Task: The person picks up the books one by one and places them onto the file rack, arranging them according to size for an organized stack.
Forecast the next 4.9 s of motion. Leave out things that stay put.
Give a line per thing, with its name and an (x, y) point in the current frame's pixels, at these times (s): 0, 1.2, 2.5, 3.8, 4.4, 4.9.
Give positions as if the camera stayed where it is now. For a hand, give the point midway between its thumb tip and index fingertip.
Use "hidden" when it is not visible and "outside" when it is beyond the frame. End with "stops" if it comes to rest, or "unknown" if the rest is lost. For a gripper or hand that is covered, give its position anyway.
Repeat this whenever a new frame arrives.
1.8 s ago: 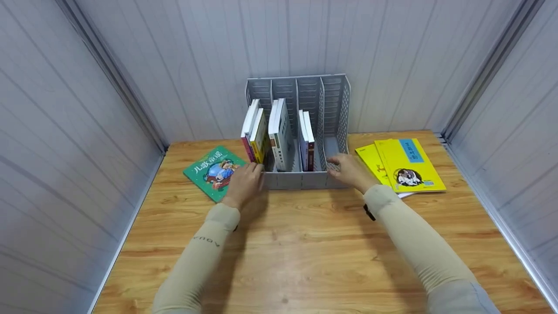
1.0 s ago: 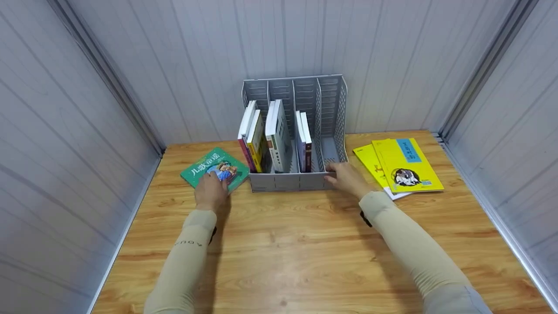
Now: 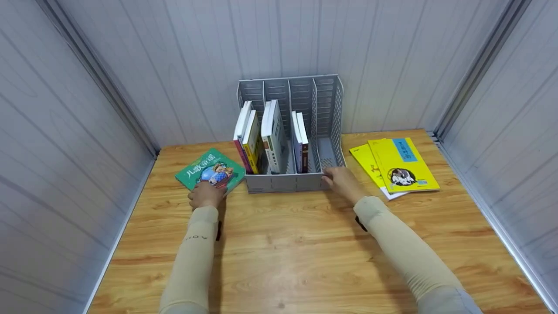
green children's book: (210, 174) (209, 174) (208, 160) (243, 112) (287, 121) (308, 129)
left hand: (209, 187) (204, 189) (200, 170) (219, 141) (262, 146) (283, 153)
right hand: (319, 174) (319, 174) (320, 168) (306, 150) (302, 146) (312, 143)

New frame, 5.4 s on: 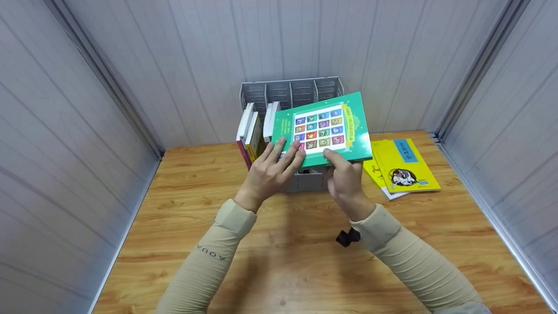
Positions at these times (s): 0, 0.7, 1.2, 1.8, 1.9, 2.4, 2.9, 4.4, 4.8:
green children's book: (321, 131) (350, 114) (359, 107) (343, 114) (339, 118) (326, 125) (317, 135) (312, 132) (311, 133)
left hand: (295, 151) (285, 154) (285, 166) (286, 171) (286, 170) (286, 172) stops
right hand: (331, 137) (359, 124) (361, 123) (340, 131) (336, 133) (323, 141) (312, 152) (308, 143) (307, 145)

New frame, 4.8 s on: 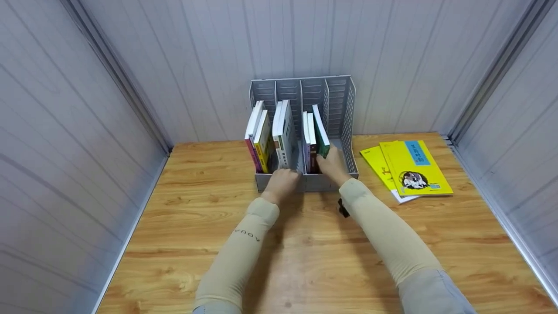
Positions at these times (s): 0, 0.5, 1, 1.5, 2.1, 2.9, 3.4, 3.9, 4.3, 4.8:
right hand: (317, 145) (315, 147) (320, 147) (338, 142) (376, 146) (406, 171) (400, 183) (401, 188) (404, 191) (411, 188)

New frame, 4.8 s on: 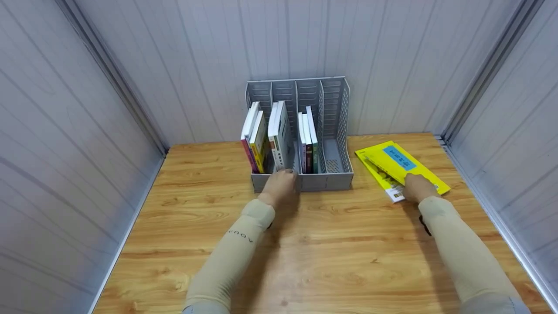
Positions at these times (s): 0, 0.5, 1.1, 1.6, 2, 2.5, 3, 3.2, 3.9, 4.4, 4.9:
yellow book with blue title label: (406, 168) (409, 163) (405, 147) (398, 135) (385, 128) (367, 125) (344, 135) (336, 139) (327, 130) (319, 116) (325, 121)
left hand: (291, 181) (294, 177) (303, 167) (307, 157) (314, 149) (318, 141) (320, 135) (318, 134) (312, 133) (311, 127) (320, 129)
right hand: (405, 187) (413, 175) (417, 165) (415, 155) (406, 148) (388, 146) (365, 149) (359, 152) (350, 149) (356, 154) (353, 157)

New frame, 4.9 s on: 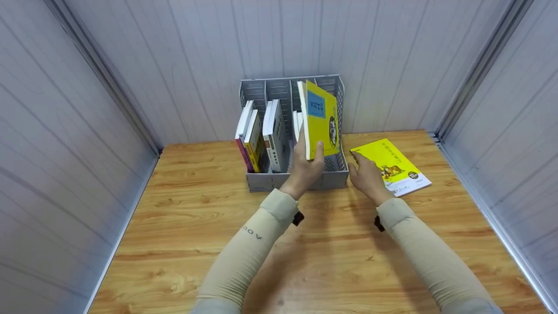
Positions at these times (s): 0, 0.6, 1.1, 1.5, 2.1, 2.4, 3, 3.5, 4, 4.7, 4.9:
yellow book with blue title label: (319, 120) (321, 131) (325, 133) (327, 128) (325, 123) (324, 121) (325, 123) (322, 130) stops
left hand: (315, 128) (317, 138) (321, 141) (322, 139) (323, 133) (321, 137) (325, 143) (323, 157) (314, 170) (309, 173) (309, 174)
right hand: (348, 155) (343, 159) (343, 162) (343, 164) (343, 164) (343, 163) (347, 162) (372, 161) (385, 176) (384, 188) (384, 190)

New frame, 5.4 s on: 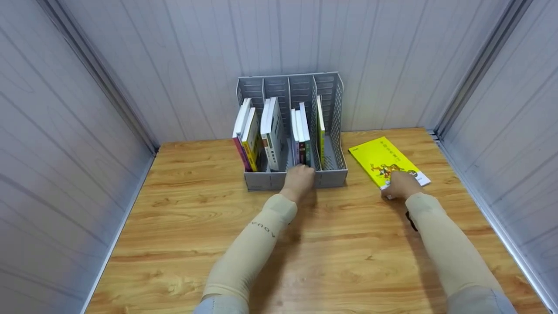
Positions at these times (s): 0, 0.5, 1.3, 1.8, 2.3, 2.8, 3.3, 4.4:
yellow book with cartoon and white strip: (389, 166) (387, 166) (388, 166) (391, 159) (387, 143) (381, 127) (364, 122) (345, 126)
left hand: (307, 172) (307, 173) (308, 173) (308, 173) (312, 170) (324, 147) (329, 130) (319, 123)
right hand: (384, 192) (387, 190) (394, 184) (399, 168) (400, 160) (398, 148) (384, 144) (365, 146)

